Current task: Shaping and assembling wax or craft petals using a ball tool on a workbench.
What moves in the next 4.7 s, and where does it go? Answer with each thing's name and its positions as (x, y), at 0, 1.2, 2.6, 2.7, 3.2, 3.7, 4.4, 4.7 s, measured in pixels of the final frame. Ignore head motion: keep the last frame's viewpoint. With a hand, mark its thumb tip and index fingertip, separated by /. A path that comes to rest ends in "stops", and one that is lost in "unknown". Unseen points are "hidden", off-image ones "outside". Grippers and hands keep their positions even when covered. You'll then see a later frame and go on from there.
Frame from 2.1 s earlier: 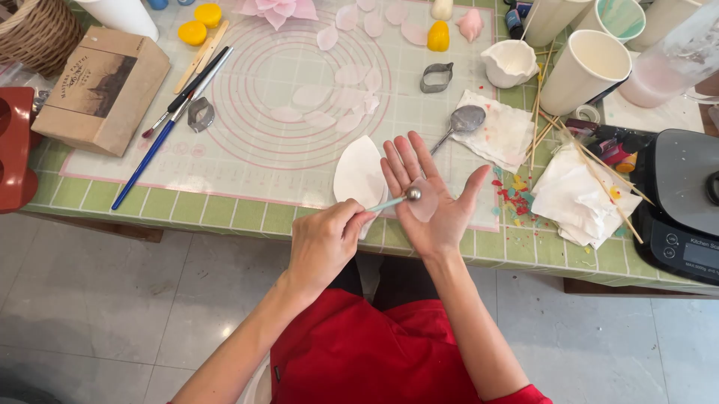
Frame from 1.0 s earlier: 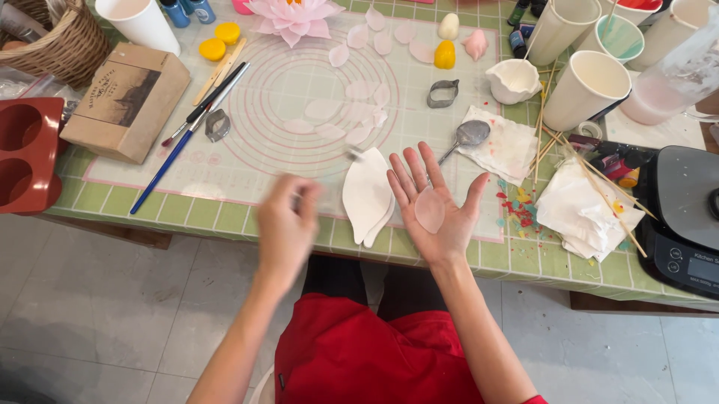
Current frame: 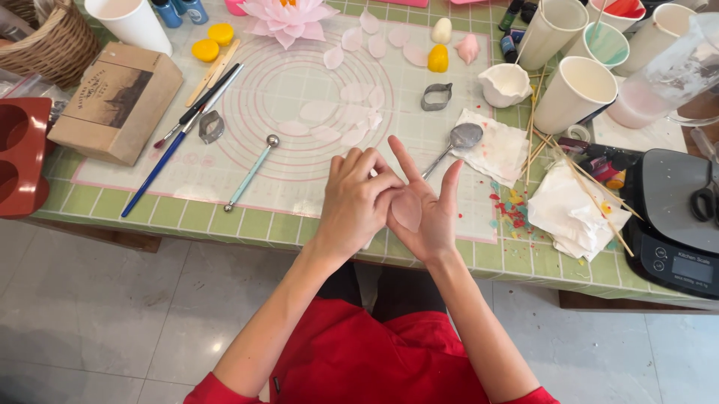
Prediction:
thin pale pink petal: (406, 210) (410, 205) (415, 198) (414, 198) (405, 197) (401, 196) (397, 177) (400, 173)
left hand: (398, 192)/(399, 187) (393, 196)/(401, 184) (397, 180)/(400, 178) (397, 181)/(398, 179) (390, 179)/(392, 177) (389, 181)/(390, 177) (390, 163)/(389, 156) (400, 162)/(395, 152)
right hand: (465, 162)/(389, 139) (407, 192)/(389, 198) (409, 185)/(393, 190) (407, 188)/(392, 190) (405, 192)/(390, 186) (404, 194)/(391, 187) (405, 187)/(402, 170) (409, 178)/(399, 175)

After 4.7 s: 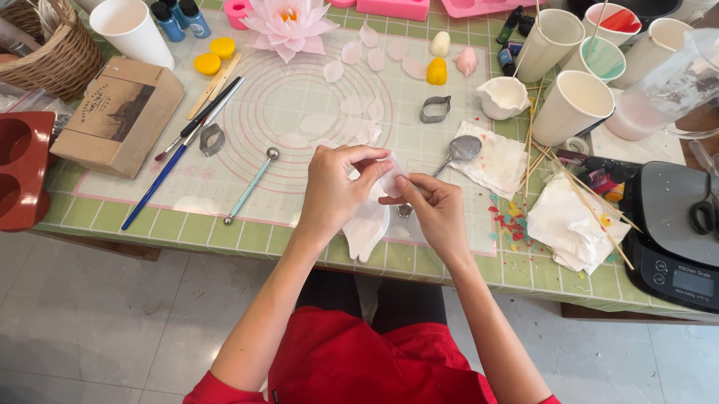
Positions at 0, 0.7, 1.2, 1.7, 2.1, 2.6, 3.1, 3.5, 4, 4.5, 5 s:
thin pale pink petal: (391, 177) (371, 119) (364, 95) (378, 68) (389, 75) stops
thin pale pink petal: (318, 123) (318, 123) (318, 123) (318, 123) (318, 123) (318, 123) (318, 123) (321, 118) (325, 112) (310, 117) (301, 157)
left hand: (391, 167)/(387, 157) (363, 107)/(367, 106) (365, 94)/(363, 78) (372, 66)/(375, 59) (384, 71)/(385, 65) (334, 89)/(341, 85) (284, 118)/(294, 115) (321, 113)/(332, 109) (315, 116)/(327, 110) (314, 109)/(315, 105) (301, 140)/(303, 131)
right hand: (401, 183)/(392, 179) (383, 119)/(378, 110) (404, 98)/(399, 95) (449, 81)/(426, 85) (459, 80)/(429, 84) (456, 81)/(425, 88) (452, 85)/(423, 92) (452, 85)/(422, 93) (452, 85)/(421, 92) (365, 229)/(361, 193) (351, 256)/(348, 220)

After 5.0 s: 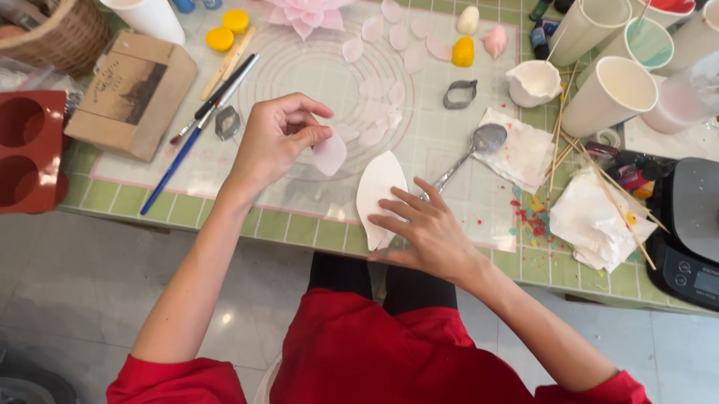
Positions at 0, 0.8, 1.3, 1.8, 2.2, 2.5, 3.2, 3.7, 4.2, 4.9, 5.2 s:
thin pale pink petal: (329, 154) (387, 221) (386, 221) (386, 221) (386, 221) hidden hidden hidden hidden hidden hidden
white two-part petal veining mold: (381, 196) (398, 195) (393, 201) (390, 202) (389, 202) (389, 199) (389, 198) (388, 201) (390, 195) (387, 190) (387, 187)
left hand: (328, 133)/(330, 123) (391, 206)/(390, 190) (381, 205)/(377, 191) (374, 237)/(373, 212) (369, 229)/(367, 204) (363, 225)/(373, 207) (362, 235)/(373, 223) (372, 251)/(381, 241) (381, 253)/(387, 242) (391, 235)/(388, 232) (390, 226)/(392, 222)
right hand: (376, 255)/(375, 218) (440, 146)/(434, 158) (429, 170)/(427, 175) (420, 187)/(418, 189) (412, 210)/(405, 202) (395, 234)/(395, 223) (387, 262)/(386, 230) (404, 242)/(395, 228) (416, 261)/(396, 230) (404, 248)/(396, 217) (401, 232)/(398, 216)

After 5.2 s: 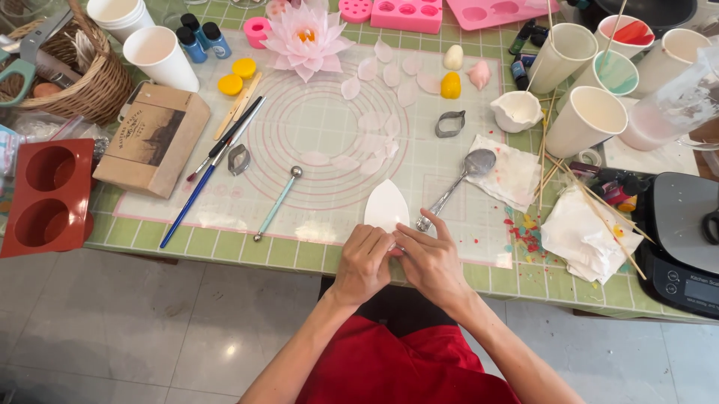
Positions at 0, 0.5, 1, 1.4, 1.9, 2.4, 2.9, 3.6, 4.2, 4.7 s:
left hand: (391, 248)/(392, 243) (383, 246)/(384, 240) (386, 242)/(382, 232) (378, 235)/(380, 232) (383, 238)/(381, 221) (367, 222)/(370, 220) (374, 229)/(377, 213) (385, 239)/(387, 218) (394, 235)/(392, 220) (392, 229)/(384, 228)
right hand: (401, 253)/(398, 237) (405, 251)/(400, 236) (409, 242)/(400, 230) (411, 240)/(403, 227) (409, 234)/(398, 221) (404, 243)/(395, 208) (415, 229)/(399, 215) (400, 237)/(392, 216) (399, 241)/(388, 215) (399, 241)/(394, 223)

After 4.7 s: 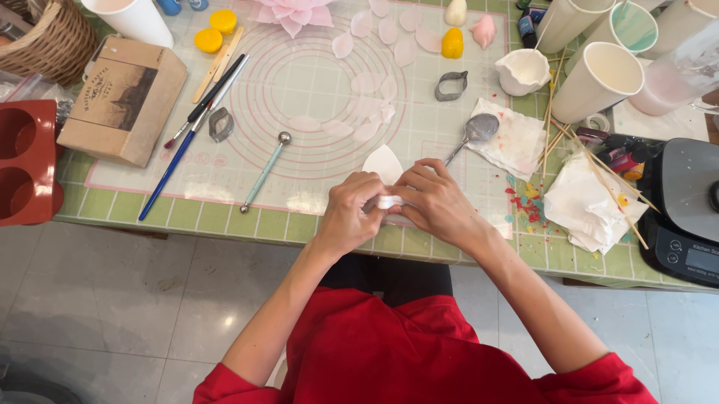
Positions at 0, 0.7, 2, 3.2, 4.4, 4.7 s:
white two-part petal veining mold: (384, 178) (390, 172) (390, 174) (389, 196) (400, 190) (401, 189)
left hand: (389, 199)/(379, 198) (387, 210)/(385, 185) (385, 192)/(385, 167) (386, 198)/(383, 196) (412, 176)/(393, 191) (413, 178)/(393, 197)
right hand: (395, 212)/(390, 192) (397, 201)/(401, 189) (401, 196)/(388, 180) (406, 208)/(391, 186) (415, 188)/(394, 192) (411, 199)/(395, 194)

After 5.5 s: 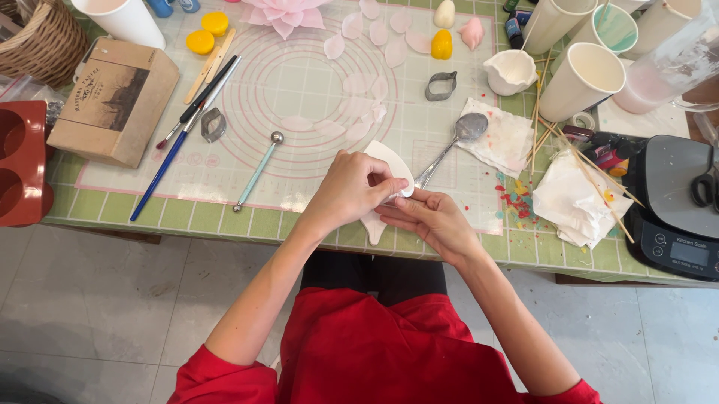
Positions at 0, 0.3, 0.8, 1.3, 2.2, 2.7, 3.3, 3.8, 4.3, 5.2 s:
teal-handled metal ball tool: (257, 173) (257, 173) (257, 173) (257, 173) (257, 173) (257, 173) (255, 168) (394, 208) (400, 206) (405, 213)
thin pale pink petal: hidden hidden (389, 185) (454, 186) (421, 219) (424, 207) (429, 197) (427, 196) (433, 196) (434, 203)
white two-part petal veining mold: (386, 185) (387, 186) (378, 196) (370, 181) stops
left hand: (405, 184)/(391, 189) (410, 186)/(394, 193) (391, 152)/(383, 154) (407, 212)/(414, 176) (423, 216)/(413, 209) (389, 207)/(403, 201) (257, 179)/(244, 171) (390, 221)/(382, 218) (393, 219)/(387, 209) (399, 222)/(396, 223)
right hand: (404, 199)/(387, 192) (408, 202)/(394, 192) (410, 198)/(398, 186) (472, 203)/(455, 184) (452, 164)/(397, 153) (468, 163)/(404, 146) (500, 165)/(424, 124) (492, 160)/(402, 133) (500, 159)/(408, 133) (504, 163)/(402, 146)

